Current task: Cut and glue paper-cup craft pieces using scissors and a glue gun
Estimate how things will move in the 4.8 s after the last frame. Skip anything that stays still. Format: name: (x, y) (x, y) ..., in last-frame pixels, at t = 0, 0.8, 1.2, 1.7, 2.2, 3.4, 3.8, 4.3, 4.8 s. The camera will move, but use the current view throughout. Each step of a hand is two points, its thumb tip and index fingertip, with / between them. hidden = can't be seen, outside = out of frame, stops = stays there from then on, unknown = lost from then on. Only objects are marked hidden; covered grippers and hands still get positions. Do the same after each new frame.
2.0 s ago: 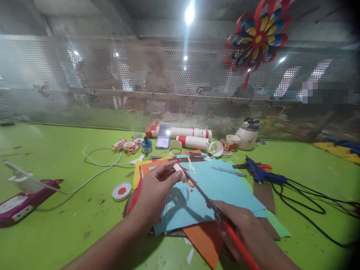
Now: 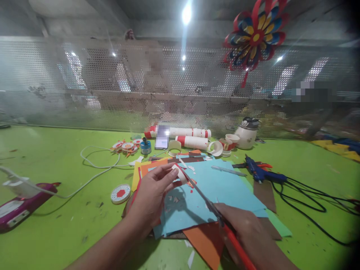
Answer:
right hand: (220, 221)/(214, 227) (217, 221)/(207, 216) (217, 221)/(208, 222) (219, 220)/(211, 222) (224, 219)/(208, 210) (227, 221)/(212, 215) (224, 221)/(211, 216) (220, 221)/(206, 214) (220, 220)/(207, 212)

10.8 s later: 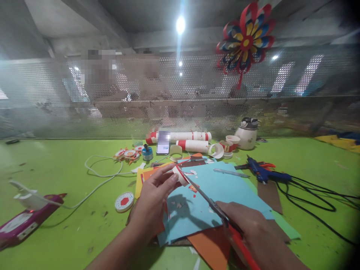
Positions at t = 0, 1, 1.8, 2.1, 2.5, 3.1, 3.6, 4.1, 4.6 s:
right hand: (227, 221)/(211, 215) (228, 222)/(214, 214) (229, 227)/(211, 214) (231, 227)/(212, 214) (227, 224)/(213, 219) (230, 224)/(213, 217) (230, 227)/(211, 217) (230, 226)/(215, 222) (230, 228)/(212, 217)

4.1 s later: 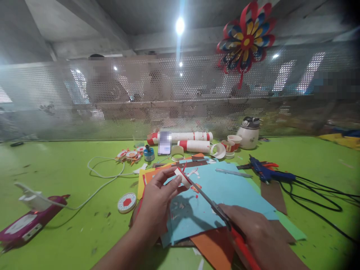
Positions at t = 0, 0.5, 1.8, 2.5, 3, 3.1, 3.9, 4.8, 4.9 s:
right hand: (233, 227)/(219, 223) (234, 228)/(215, 218) (229, 227)/(214, 216) (233, 226)/(214, 216) (231, 226)/(214, 215) (232, 226)/(215, 217) (234, 230)/(214, 216) (233, 228)/(213, 214) (233, 228)/(212, 213)

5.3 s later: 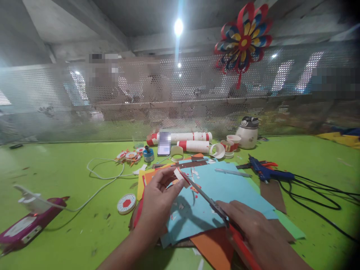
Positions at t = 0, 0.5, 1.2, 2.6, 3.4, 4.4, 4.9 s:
red-handled scissors: (222, 213) (221, 214) (222, 215) (222, 212) (227, 205) (227, 202) (225, 207)
cut-down red and white paper cup base: (181, 177) (181, 178) (181, 178) (179, 177) (182, 179) (177, 180) (184, 184)
left hand: (186, 178)/(180, 170) (186, 179)/(179, 171) (186, 178)/(178, 171) (187, 180)/(178, 169) (190, 182)/(179, 170) (171, 171)/(185, 171) (178, 179)/(186, 171)
right hand: (233, 228)/(212, 212) (229, 227)/(212, 213) (226, 224)/(212, 217) (229, 226)/(212, 214) (227, 209)/(215, 206) (224, 200)/(216, 197) (223, 203)/(213, 198)

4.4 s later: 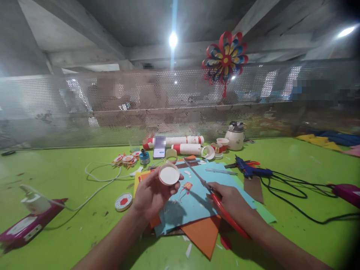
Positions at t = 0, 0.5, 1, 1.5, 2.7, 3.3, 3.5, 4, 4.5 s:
cut-down red and white paper cup base: (169, 175) (174, 178) (177, 178) (178, 179) (179, 182) (181, 185) (182, 184) (185, 190) (185, 194)
left hand: (163, 168)/(176, 167) (170, 174)/(177, 168) (184, 187)/(179, 167) (185, 187)/(178, 170) (188, 189)/(185, 176) (185, 186)/(187, 178) (190, 191)/(188, 174) (190, 197)/(191, 180) (193, 202)/(190, 177)
right hand: (210, 193)/(205, 192) (209, 196)/(202, 193) (208, 198)/(202, 192) (207, 199)/(201, 195) (211, 204)/(199, 193) (209, 194)/(203, 186) (209, 192)/(204, 184) (212, 188)/(214, 181) (205, 186)/(207, 184)

